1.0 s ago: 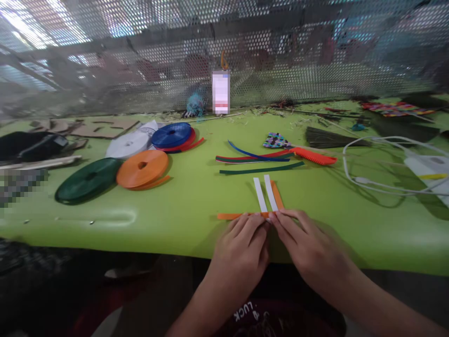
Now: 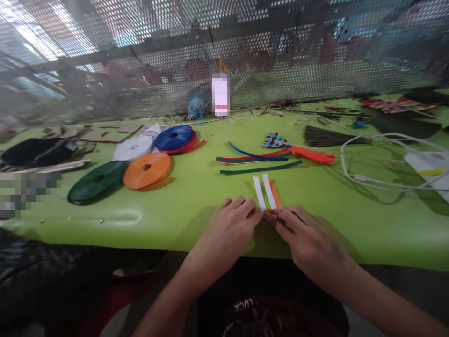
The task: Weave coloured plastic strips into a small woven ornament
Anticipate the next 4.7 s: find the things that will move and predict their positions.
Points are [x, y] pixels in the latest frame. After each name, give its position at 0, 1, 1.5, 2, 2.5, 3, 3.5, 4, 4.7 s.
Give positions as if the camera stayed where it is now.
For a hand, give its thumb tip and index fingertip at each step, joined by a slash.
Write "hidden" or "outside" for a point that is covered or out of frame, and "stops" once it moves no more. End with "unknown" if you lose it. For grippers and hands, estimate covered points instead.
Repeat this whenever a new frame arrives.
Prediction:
left hand: [255, 223]/[259, 221] [229, 219]/[253, 208] [258, 204]/[252, 206] [261, 193]/[259, 196] [261, 207]/[261, 210] [260, 217]/[265, 208] [255, 224]/[262, 207] [252, 227]/[261, 208] [265, 241]/[262, 207]

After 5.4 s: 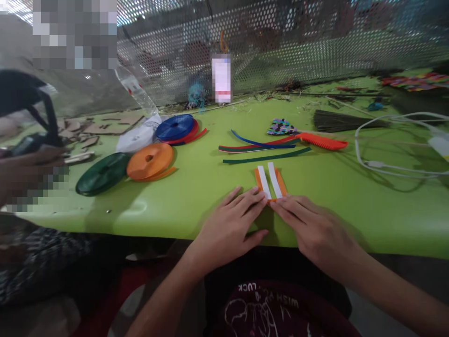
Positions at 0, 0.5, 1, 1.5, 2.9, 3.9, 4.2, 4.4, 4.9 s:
orange and white strip weave: [270, 184] [271, 185] [270, 185] [270, 185] [271, 184] [274, 184] [273, 185] [276, 187] [276, 192]
left hand: [268, 231]/[270, 200] [267, 231]/[268, 203] [268, 228]/[269, 206] [261, 218]/[269, 201] [255, 215]/[268, 201] [257, 195]/[264, 202] [259, 196]/[261, 195] [261, 198]/[261, 197] [262, 194]/[265, 199]
right hand: [294, 218]/[267, 204] [292, 219]/[268, 204] [292, 215]/[271, 203] [295, 217]/[271, 204] [292, 217]/[265, 206] [279, 210]/[271, 213] unknown

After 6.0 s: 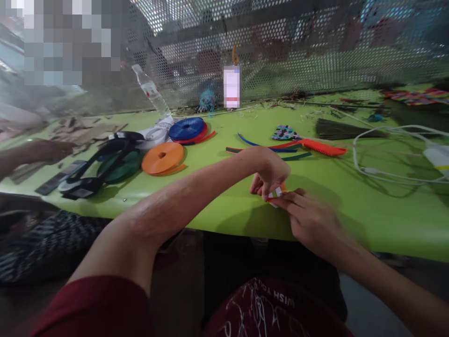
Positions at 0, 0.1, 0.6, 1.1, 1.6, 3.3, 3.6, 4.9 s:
left hand: [261, 208]/[266, 200] [262, 209]/[266, 198] [272, 213]/[272, 206] [261, 196]/[266, 196] [259, 215]/[275, 203] [262, 213]/[275, 201] stops
right hand: [292, 203]/[269, 201] [292, 203]/[269, 200] [286, 213]/[270, 208] [286, 220]/[274, 207] [288, 219]/[275, 205] [329, 183]/[313, 177] [298, 119]/[303, 121] [302, 137]/[301, 143]

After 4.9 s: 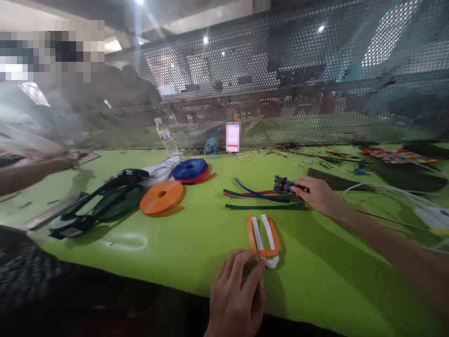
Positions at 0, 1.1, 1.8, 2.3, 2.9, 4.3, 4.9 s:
left hand: [254, 273]/[268, 259] [257, 271]/[267, 255] [266, 257]/[276, 244] [257, 267]/[268, 249] [261, 272]/[270, 255] [262, 261]/[263, 245] [264, 263]/[268, 258]
right hand: [292, 187]/[292, 191] [301, 188]/[296, 178] [298, 190]/[292, 182] [289, 224]/[280, 221] [289, 266]/[272, 261] [299, 274]/[274, 251] [305, 279]/[274, 263]

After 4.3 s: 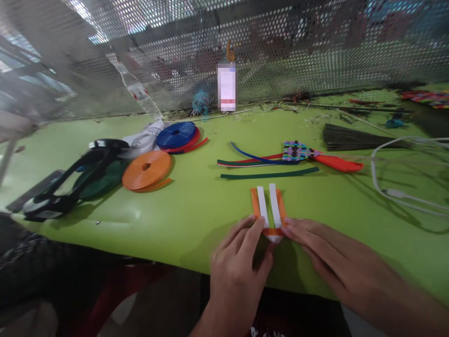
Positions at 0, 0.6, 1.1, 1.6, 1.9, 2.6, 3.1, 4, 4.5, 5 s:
blue plastic strip: [261, 159] [261, 159] [261, 159] [261, 159] [261, 159] [261, 159] [261, 159] [261, 159] [261, 159] [272, 163]
left hand: [267, 238]/[268, 221] [269, 239]/[274, 234] [269, 255]/[278, 233] [285, 263]/[280, 236] [284, 264]/[280, 236] [285, 266]/[282, 237] [284, 264]/[280, 232] [276, 256]/[282, 235] [272, 258]/[283, 234] [275, 259]/[284, 234]
right hand: [311, 249]/[283, 228] [317, 255]/[281, 239] [315, 255]/[283, 239] [315, 242]/[287, 229] [297, 170]/[288, 172] [296, 200]/[284, 199] [315, 199]/[288, 199] [321, 163]/[307, 152] [316, 171]/[295, 166] [329, 167]/[305, 169]

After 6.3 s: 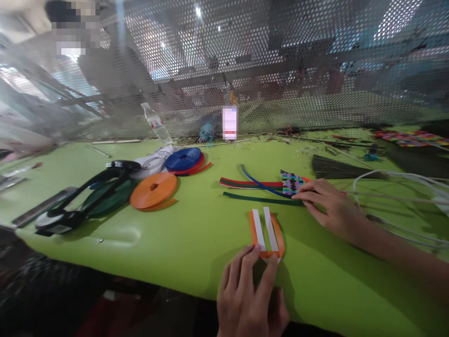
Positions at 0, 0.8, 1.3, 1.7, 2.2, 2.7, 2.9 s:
multicoloured woven ornament: [293, 183] [293, 184] [293, 183] [293, 181] [295, 178] [274, 194] [257, 209]
left hand: [270, 282]/[278, 255] [269, 279]/[279, 254] [269, 279]/[280, 256] [271, 281]/[278, 256] [268, 280]/[278, 255] [250, 275]/[255, 249] [244, 237]/[247, 217]
right hand: [305, 199]/[292, 200] [301, 202]/[291, 201] [305, 199]/[296, 197] [312, 195]/[306, 196] [314, 183]/[309, 182] [309, 205]/[303, 201] [294, 219]/[287, 221]

